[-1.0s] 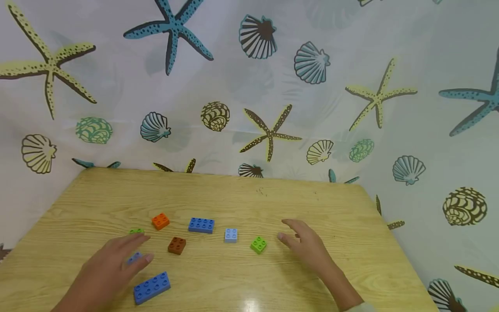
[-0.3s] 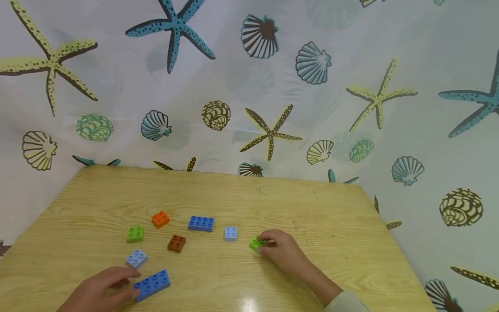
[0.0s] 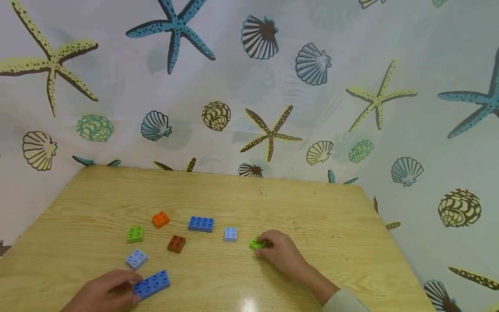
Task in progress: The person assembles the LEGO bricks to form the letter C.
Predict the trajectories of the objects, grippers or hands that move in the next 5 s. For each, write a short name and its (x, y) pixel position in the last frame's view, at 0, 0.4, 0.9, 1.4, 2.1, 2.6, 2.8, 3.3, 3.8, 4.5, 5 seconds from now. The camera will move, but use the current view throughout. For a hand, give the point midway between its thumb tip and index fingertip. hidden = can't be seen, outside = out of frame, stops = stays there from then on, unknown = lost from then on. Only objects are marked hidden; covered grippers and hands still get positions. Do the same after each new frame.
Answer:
long blue LEGO brick: (152, 285) (154, 285) (168, 283) (186, 281) (208, 278) (212, 276) stops
green square LEGO brick: (257, 244) (256, 245) (254, 248) (246, 258) (230, 270) stops
left hand: (143, 273) (146, 275) (159, 272) (175, 270) (193, 266) (198, 264) (199, 264) (199, 264) (195, 263) (149, 245) (138, 245)
right hand: (242, 239) (243, 239) (241, 242) (234, 248) (219, 260) stops

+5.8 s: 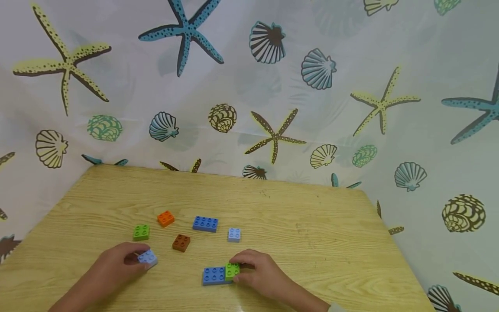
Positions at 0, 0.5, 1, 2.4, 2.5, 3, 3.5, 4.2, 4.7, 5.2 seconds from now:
light blue square LEGO brick: (147, 258) (168, 264) (191, 269) (204, 272) (204, 273) (204, 272) (205, 271) (204, 276) stops
left hand: (149, 246) (168, 251) (190, 256) (203, 261) (202, 261) (202, 259) (201, 256) (177, 232) (179, 233) (180, 234)

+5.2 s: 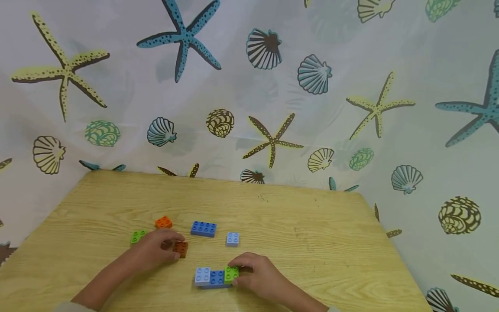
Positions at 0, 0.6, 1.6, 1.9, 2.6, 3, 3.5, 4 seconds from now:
brown square LEGO brick: (180, 250) (181, 250) (199, 270) (202, 271) stops
left hand: (178, 239) (180, 240) (196, 258) (199, 258) (199, 261) (200, 259) (188, 248) (157, 229)

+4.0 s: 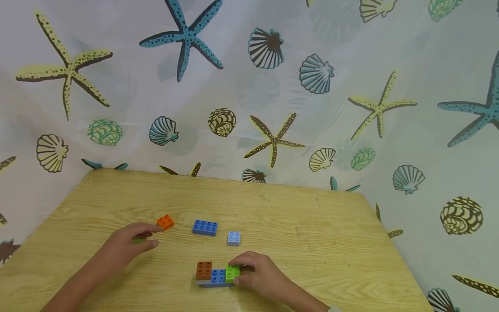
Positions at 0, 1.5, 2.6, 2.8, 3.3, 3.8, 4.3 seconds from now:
green square LEGO brick: (140, 238) (145, 238) (175, 248) (184, 252) (199, 262) (203, 263) (205, 263)
left hand: (159, 227) (150, 228) (176, 235) (184, 239) (198, 251) (202, 252) (203, 253)

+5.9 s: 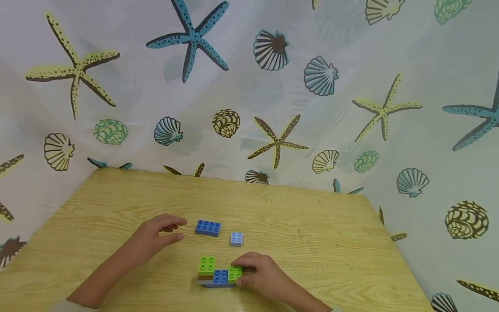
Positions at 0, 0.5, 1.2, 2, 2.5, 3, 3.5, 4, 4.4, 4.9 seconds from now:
orange square LEGO brick: (169, 222) (169, 222) (169, 222) (179, 232) (198, 244) (206, 257) (208, 260) stops
left hand: (180, 221) (167, 212) (167, 213) (178, 221) (193, 232) (202, 246) (204, 248) (205, 250) (201, 244) (200, 248)
right hand: (221, 261) (222, 261) (222, 261) (223, 261) (223, 262) (223, 261) (222, 261) (222, 261) (212, 244) (201, 248)

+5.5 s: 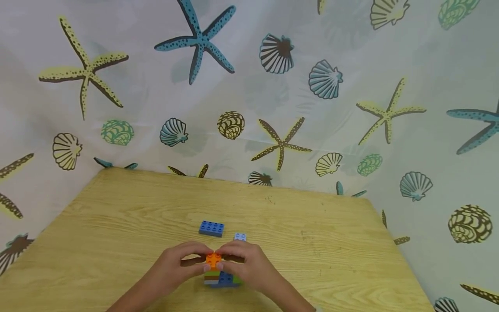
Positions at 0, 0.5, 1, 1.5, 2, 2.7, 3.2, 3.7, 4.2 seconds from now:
blue 2x4 LEGO brick: (211, 229) (211, 229) (211, 229) (211, 228) (211, 229) (222, 229) (232, 239) (232, 253) (230, 255)
right hand: (206, 248) (211, 238) (209, 220) (203, 220) (203, 221) (212, 223) (222, 233) (223, 245) (221, 249)

